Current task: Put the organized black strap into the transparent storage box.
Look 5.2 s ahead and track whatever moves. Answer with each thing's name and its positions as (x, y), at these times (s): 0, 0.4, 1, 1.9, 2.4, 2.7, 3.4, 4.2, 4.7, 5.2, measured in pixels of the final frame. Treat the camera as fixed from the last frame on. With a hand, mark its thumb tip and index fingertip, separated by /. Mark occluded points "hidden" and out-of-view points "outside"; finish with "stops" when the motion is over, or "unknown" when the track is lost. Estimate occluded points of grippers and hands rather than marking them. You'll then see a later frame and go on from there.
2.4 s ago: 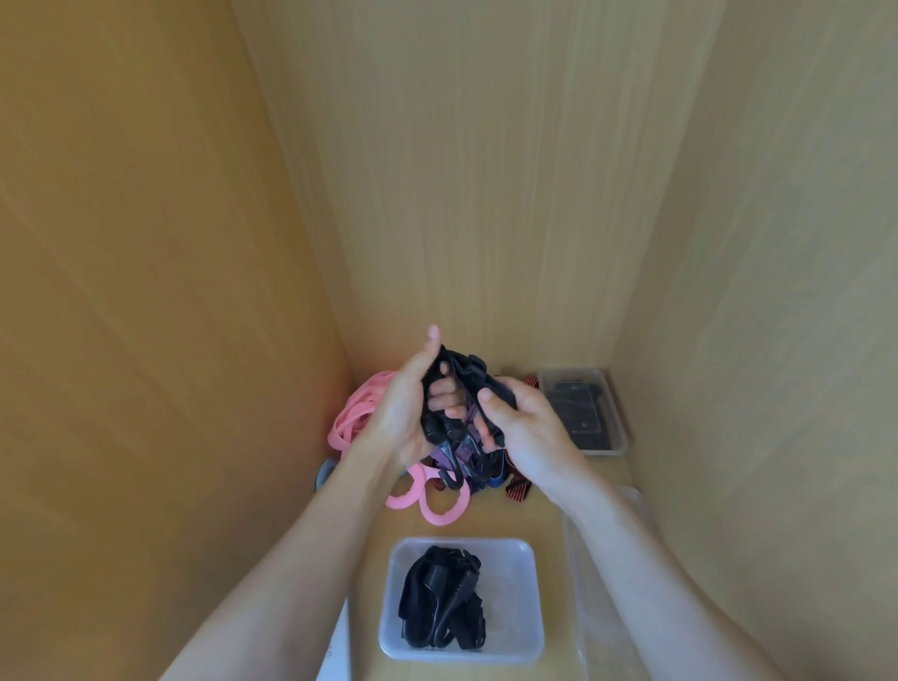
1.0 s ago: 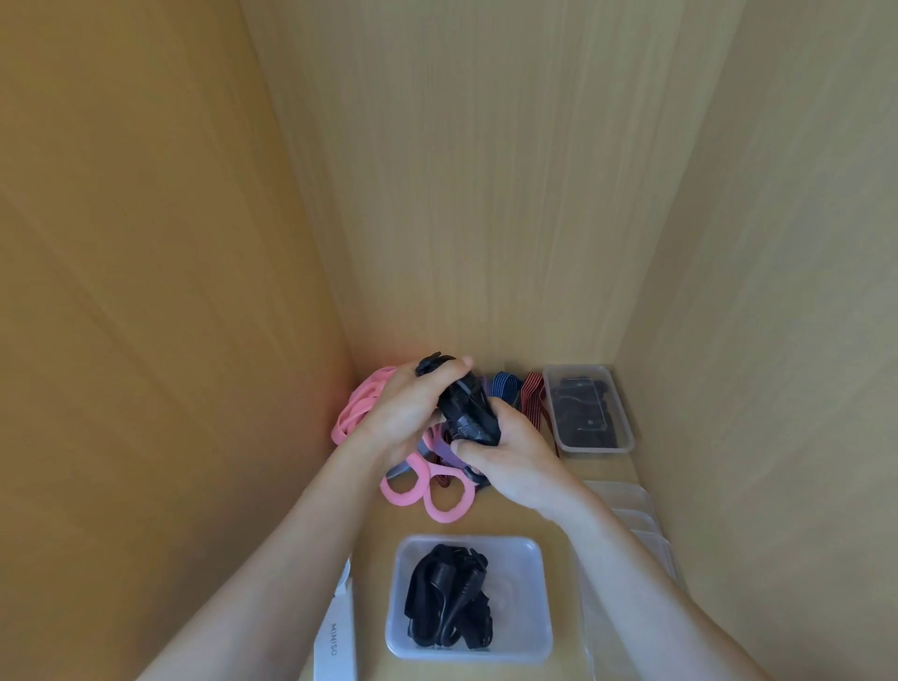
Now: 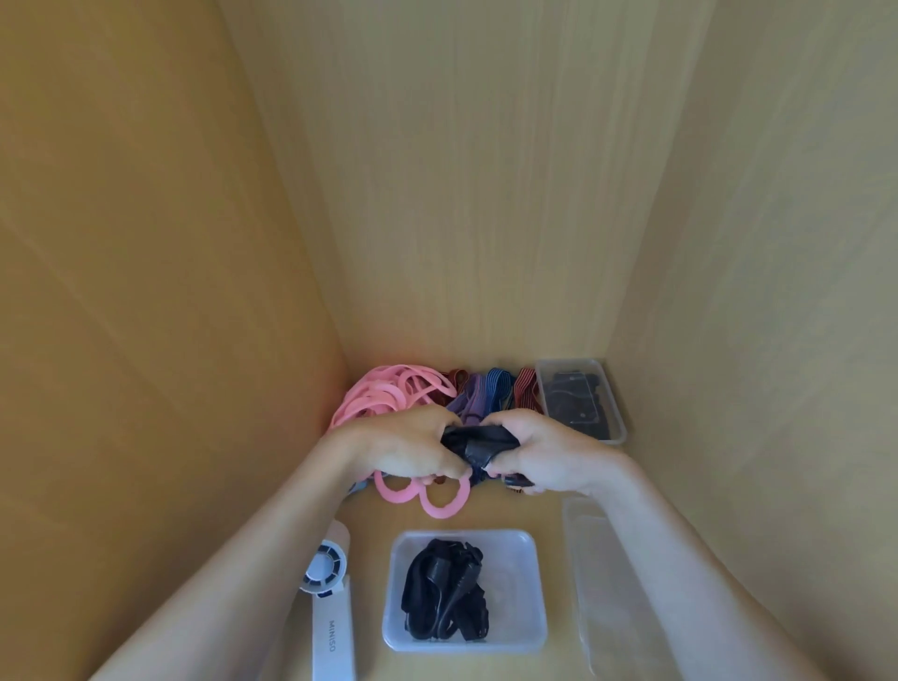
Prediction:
black strap bundle: (481, 447) (479, 453) (484, 454) (483, 466) (465, 473) (481, 485) (488, 499) (473, 520) (499, 542) (510, 562)
left hand: (461, 471)/(459, 459) (475, 479)/(468, 458) (453, 471)/(490, 430) (452, 467)/(456, 456) (447, 498)/(453, 483) (462, 504)/(490, 485) (507, 478)/(498, 478) (491, 510)/(478, 482) (517, 538)/(508, 524) (515, 573)/(521, 549)
right hand: (487, 463)/(476, 456) (489, 482)/(478, 496) (486, 468)/(470, 482) (494, 480)/(474, 495) (462, 489)/(478, 495) (482, 482)/(476, 503) (490, 482)/(495, 481) (545, 555)/(536, 542) (515, 597)/(519, 597) (521, 604)/(525, 623)

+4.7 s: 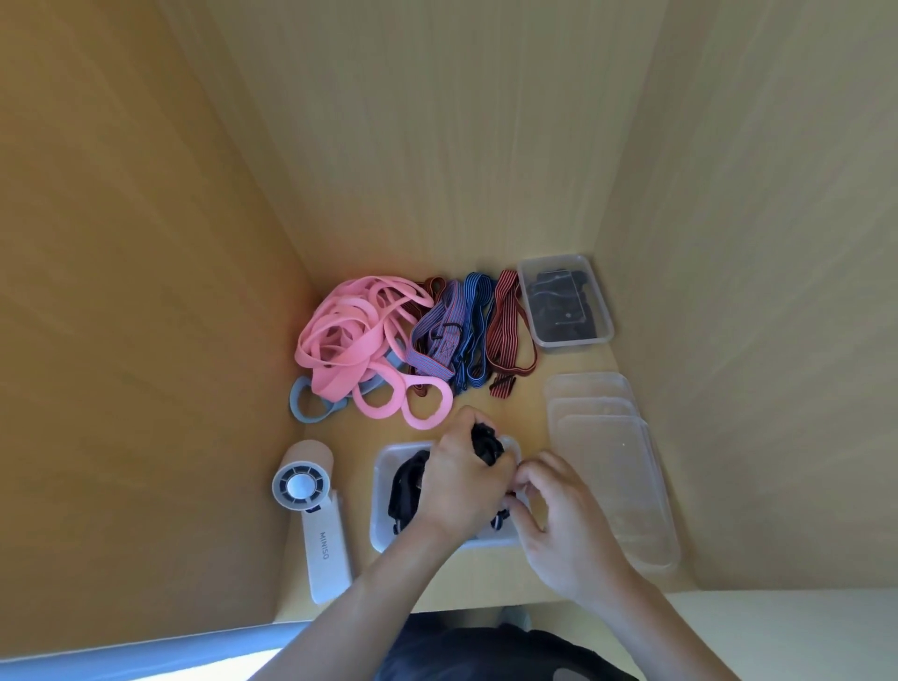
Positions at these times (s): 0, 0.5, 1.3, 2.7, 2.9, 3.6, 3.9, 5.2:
black strap bundle: (487, 452) (500, 468) (498, 489) (471, 503) (472, 496) (470, 503) (480, 490) (496, 475)
left hand: (505, 447)/(495, 434) (504, 479)/(510, 457) (483, 486)/(501, 466) (447, 485)/(456, 480) (451, 503)/(446, 481) (468, 518)/(458, 466) (471, 505)/(458, 460) (471, 487)/(480, 449)
right hand: (506, 500)/(509, 500) (512, 505)/(516, 522) (517, 472)/(501, 461) (483, 503)/(476, 479) (485, 506)/(478, 468) (489, 495)/(468, 482) (502, 480)/(487, 470) (567, 502)/(592, 513)

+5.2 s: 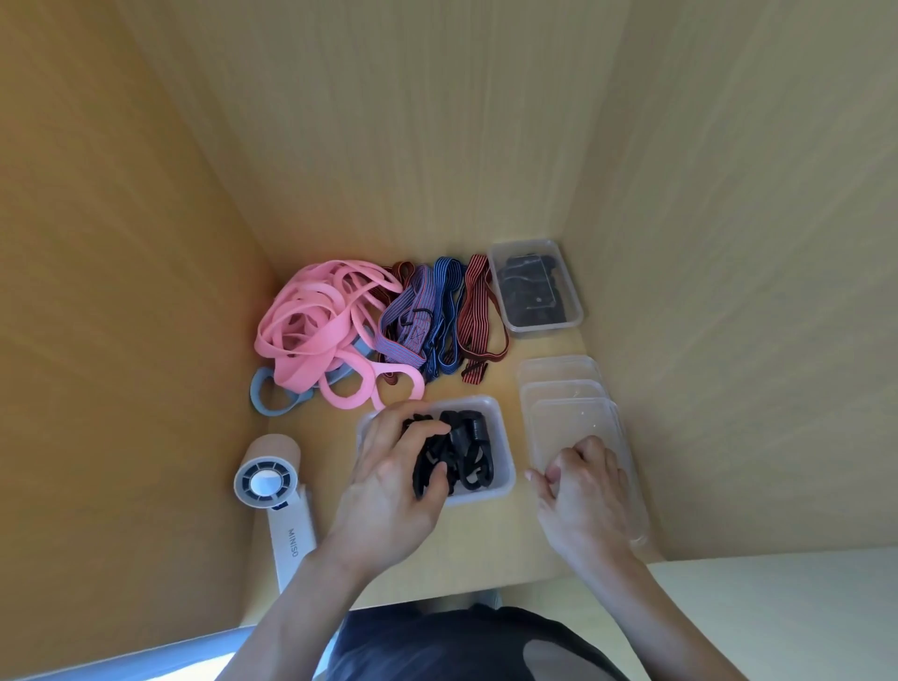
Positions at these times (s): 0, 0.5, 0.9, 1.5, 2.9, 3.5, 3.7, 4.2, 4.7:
black strap bundle: (470, 449) (470, 449) (470, 449) (470, 449) (470, 449) (470, 449) (470, 449) (470, 449) (434, 459)
transparent storage box: (442, 454) (442, 454) (442, 454) (442, 454) (429, 464) (432, 467) (433, 467) (432, 465) (418, 460)
transparent box lid: (582, 449) (583, 447) (571, 434) (451, 408) (427, 453) (432, 456) (431, 456) (431, 454) (416, 449)
left hand: (437, 468)/(445, 431) (443, 467)/(451, 428) (437, 462)/(446, 424) (409, 402)/(419, 395) (357, 451)/(364, 413) (419, 446)/(403, 406) (435, 451)/(420, 397) (431, 447)/(424, 401) (359, 434)/(364, 391)
right hand: (531, 482)/(555, 491) (543, 485)/(564, 488) (558, 455)/(575, 462) (500, 441)/(513, 447) (480, 411)/(478, 396) (480, 412)/(462, 395) (460, 426)/(452, 397) (447, 448)/(445, 419) (422, 512)/(420, 419)

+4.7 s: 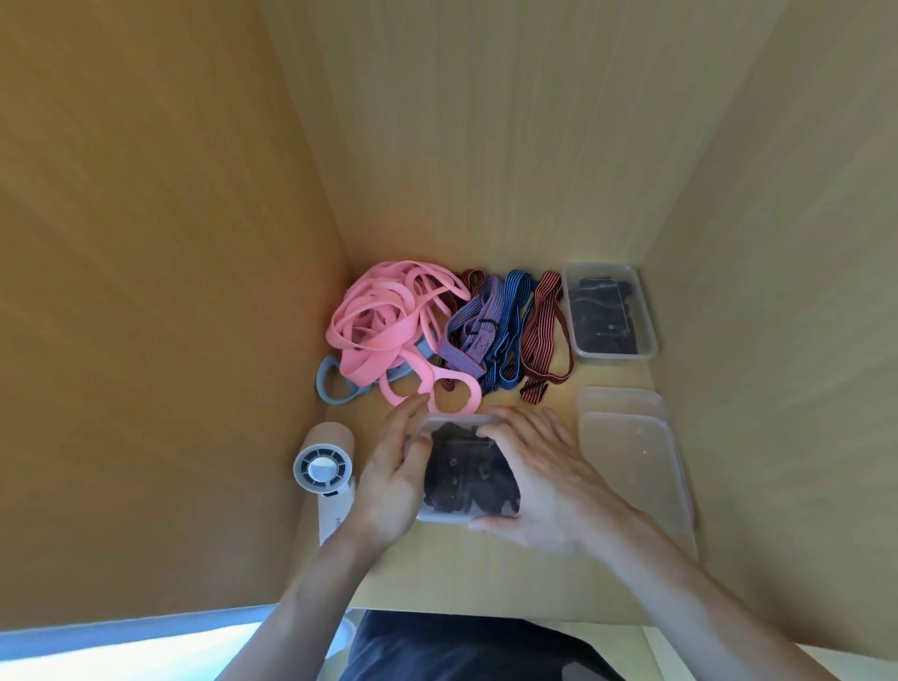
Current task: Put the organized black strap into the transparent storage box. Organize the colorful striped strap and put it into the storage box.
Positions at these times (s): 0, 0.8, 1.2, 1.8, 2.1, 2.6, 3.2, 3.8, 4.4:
black strap bundle: (492, 473) (507, 428) (512, 424) (520, 422) (530, 411) (611, 298) (601, 287) (615, 291) (631, 286)
transparent storage box: (473, 470) (484, 430) (490, 429) (494, 408) (507, 393) (609, 294) (602, 279) (615, 282) (633, 266)
transparent box lid: (474, 461) (484, 420) (491, 414) (498, 380) (510, 367) (619, 284) (607, 271) (620, 276) (635, 262)
transparent storage box: hidden (494, 499) (493, 470) stops
left hand: (420, 436)/(427, 395) (473, 467)/(440, 391) (461, 452)/(452, 410) (429, 373)/(444, 363) (445, 365)/(461, 349) (433, 394)/(438, 369) (419, 418)/(426, 384) (435, 417)/(445, 392) (465, 383)/(467, 365)
right hand: (472, 523)/(478, 431) (485, 467)/(498, 382) (486, 457)/(502, 392) (503, 476)/(502, 360) (508, 453)/(510, 362) (578, 345)/(603, 290) (581, 341)/(613, 276) (616, 342)/(632, 289) (620, 358)/(632, 307)

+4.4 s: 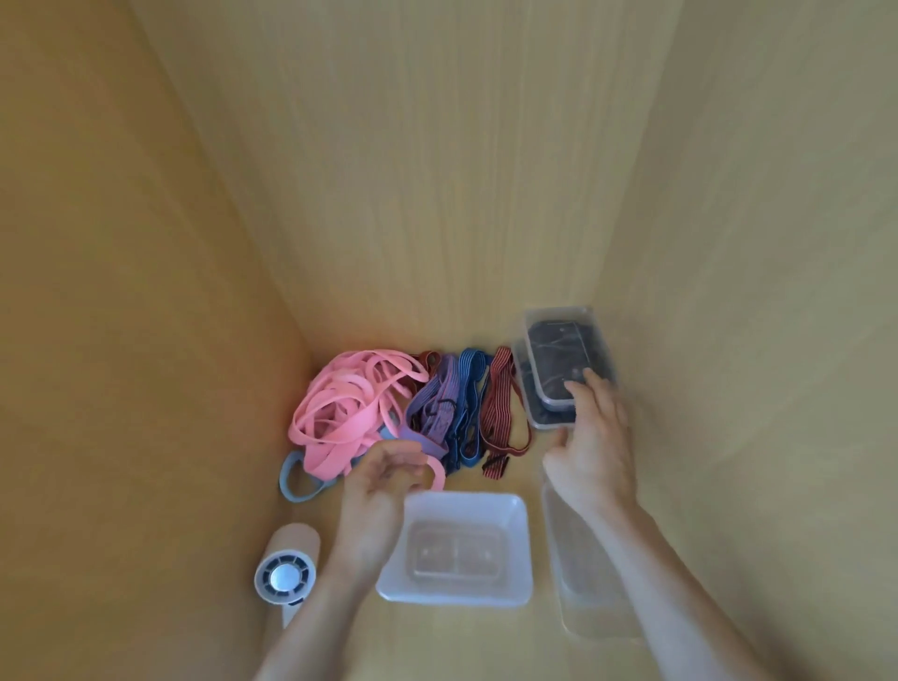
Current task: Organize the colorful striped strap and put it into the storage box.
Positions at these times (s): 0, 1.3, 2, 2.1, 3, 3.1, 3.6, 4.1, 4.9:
transparent storage box: (457, 549) (429, 558) (413, 548) stops
red and black striped strap: (500, 409) (499, 402) (488, 379) (493, 362) (563, 191) (582, 168) (517, 273) (484, 278) (390, 226)
left hand: (418, 474)/(419, 456) (408, 540)/(420, 511) (449, 470)/(460, 454) (456, 462)/(468, 449) (508, 421)/(513, 418) (506, 417)/(508, 417) (432, 342)/(453, 337) (379, 226)/(373, 209) outside
right hand: (566, 433)/(571, 383) (494, 451)/(490, 443) (505, 390)/(495, 380) (512, 371)/(502, 360) (636, 79)/(591, 68) (669, 34)/(623, 21) (578, 168)/(549, 163) (521, 94)/(501, 86) outside

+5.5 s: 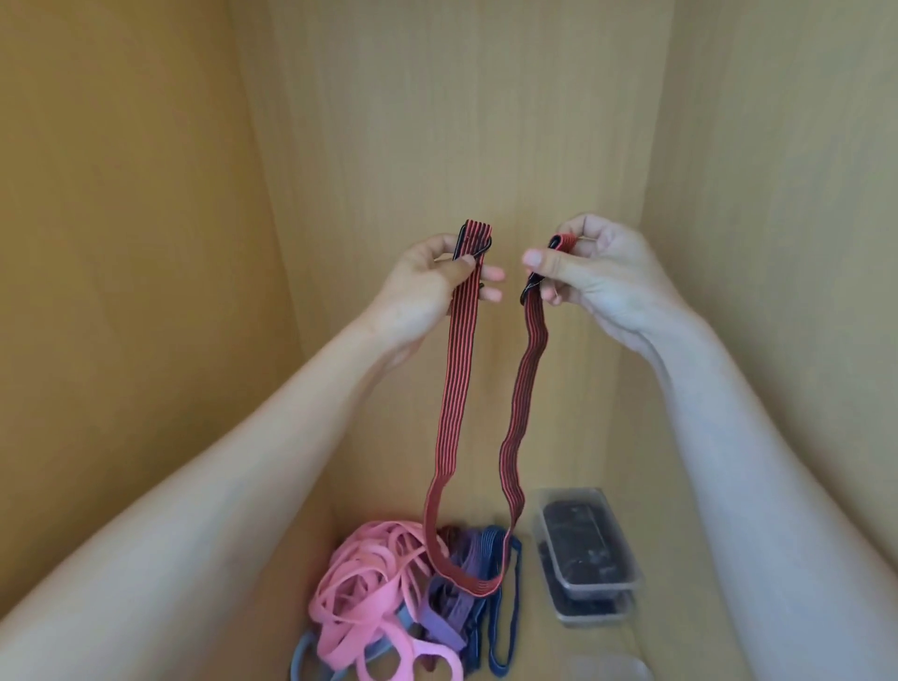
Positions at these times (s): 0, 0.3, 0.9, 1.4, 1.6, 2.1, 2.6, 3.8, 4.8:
red and black striped strap: (452, 421) (503, 429) (526, 408) (504, 408) (508, 403) (509, 404) (473, 394) (479, 399) (453, 389)
left hand: (467, 259)/(482, 254) (483, 267)/(486, 271) (501, 290)/(532, 287) (499, 284)/(524, 282) (514, 286)/(531, 281) (519, 298)/(534, 310) (506, 295)/(517, 315) (472, 301)/(498, 296) (431, 231)/(497, 301)
right hand: (523, 257)/(554, 242) (512, 272)/(548, 259) (523, 274)/(540, 266) (522, 275)/(527, 256) (523, 275)/(538, 251) (526, 265)/(528, 241) (518, 253)/(511, 257) (479, 311)/(482, 275) (486, 278)/(479, 266)

